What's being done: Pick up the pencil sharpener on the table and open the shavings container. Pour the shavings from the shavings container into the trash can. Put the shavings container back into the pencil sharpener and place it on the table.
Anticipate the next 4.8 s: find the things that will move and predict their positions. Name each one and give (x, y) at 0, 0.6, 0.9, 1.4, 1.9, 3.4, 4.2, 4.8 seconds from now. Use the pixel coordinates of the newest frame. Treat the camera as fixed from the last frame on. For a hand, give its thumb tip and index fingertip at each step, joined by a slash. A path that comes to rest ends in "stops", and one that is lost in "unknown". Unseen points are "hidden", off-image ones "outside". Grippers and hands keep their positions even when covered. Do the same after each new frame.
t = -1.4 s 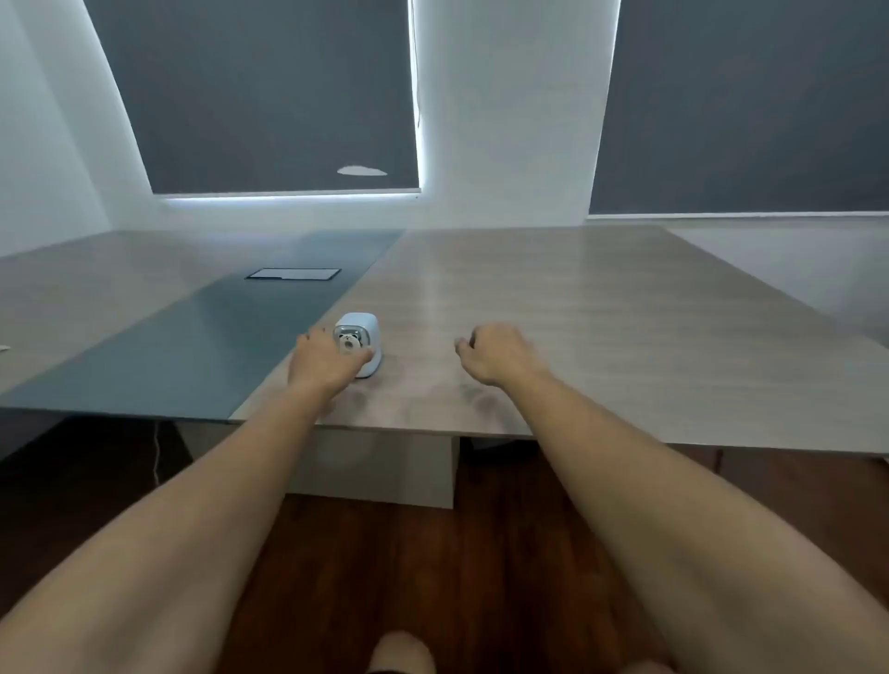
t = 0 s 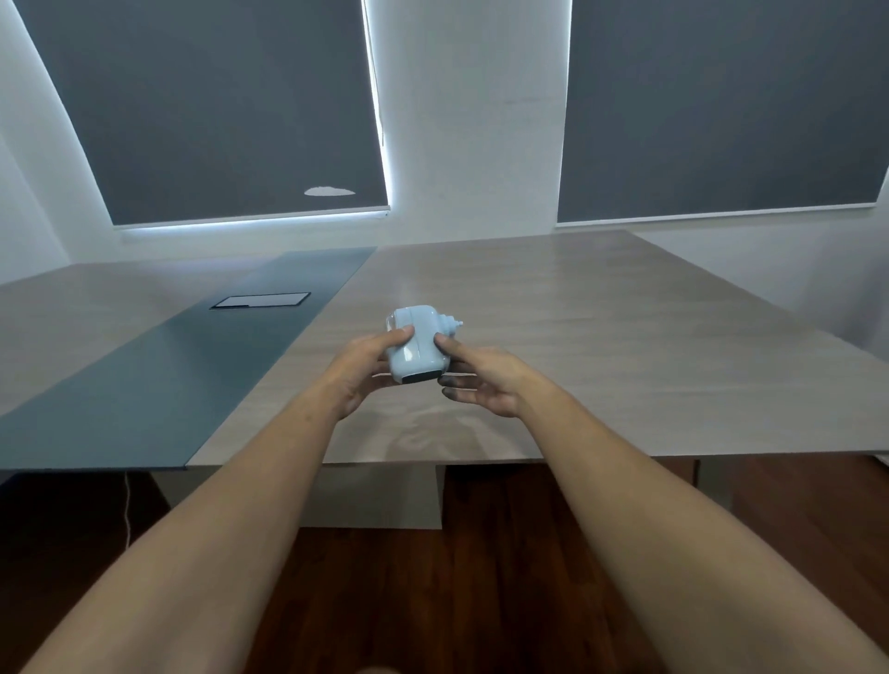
light blue pencil sharpener: (418, 343) (420, 366) (427, 371) (424, 364) stops
translucent shavings container: hidden (503, 365) (514, 363) (632, 359) outside outside outside outside
left hand: (414, 332)/(416, 343) (434, 372)/(399, 359) (445, 380)/(401, 357) (554, 327)/(509, 316) outside/(844, 481) outside outside (785, 549)/(761, 526)
right hand: (433, 339)/(433, 358) (510, 364)/(520, 355) (520, 363)/(535, 353) (644, 362)/(658, 345) outside outside outside outside

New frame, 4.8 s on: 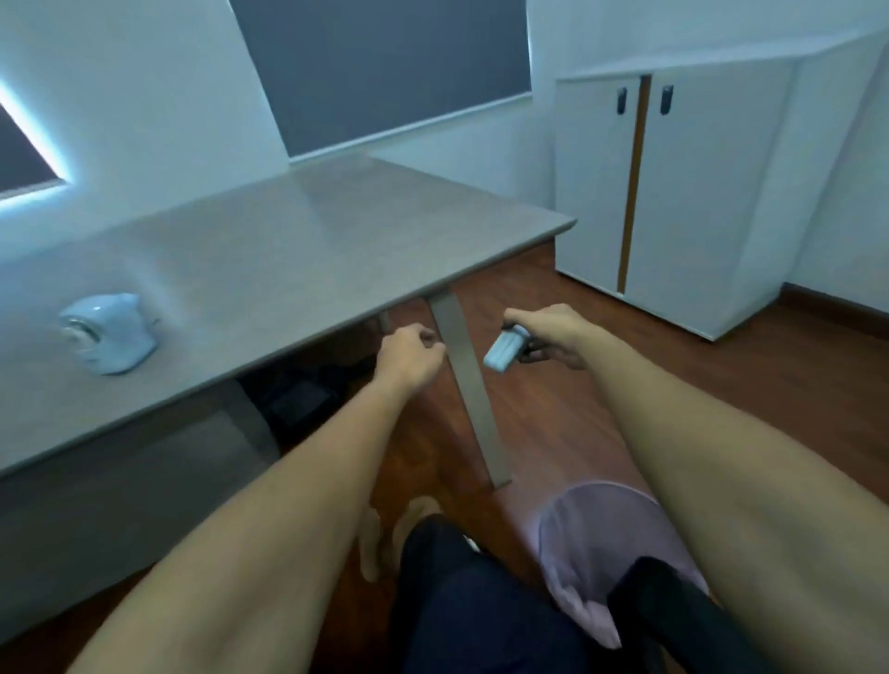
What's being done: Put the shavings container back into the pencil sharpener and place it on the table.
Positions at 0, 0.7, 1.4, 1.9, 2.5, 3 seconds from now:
light blue pencil sharpener: (108, 333) (120, 318) (143, 338) (142, 328) (139, 315) (14, 384)
translucent shavings container: (506, 347) (213, 296) (154, 303) (162, 303) hidden hidden
left hand: (441, 344)/(433, 338) (91, 327)/(48, 321) (93, 314)/(75, 327) (80, 302)/(92, 312) (70, 292)/(82, 300) outside
right hand: (502, 331)/(510, 338) (201, 279)/(222, 280) (148, 282)/(171, 294) (157, 279)/(177, 295) (107, 294)/(144, 301) (135, 295)/(159, 303)

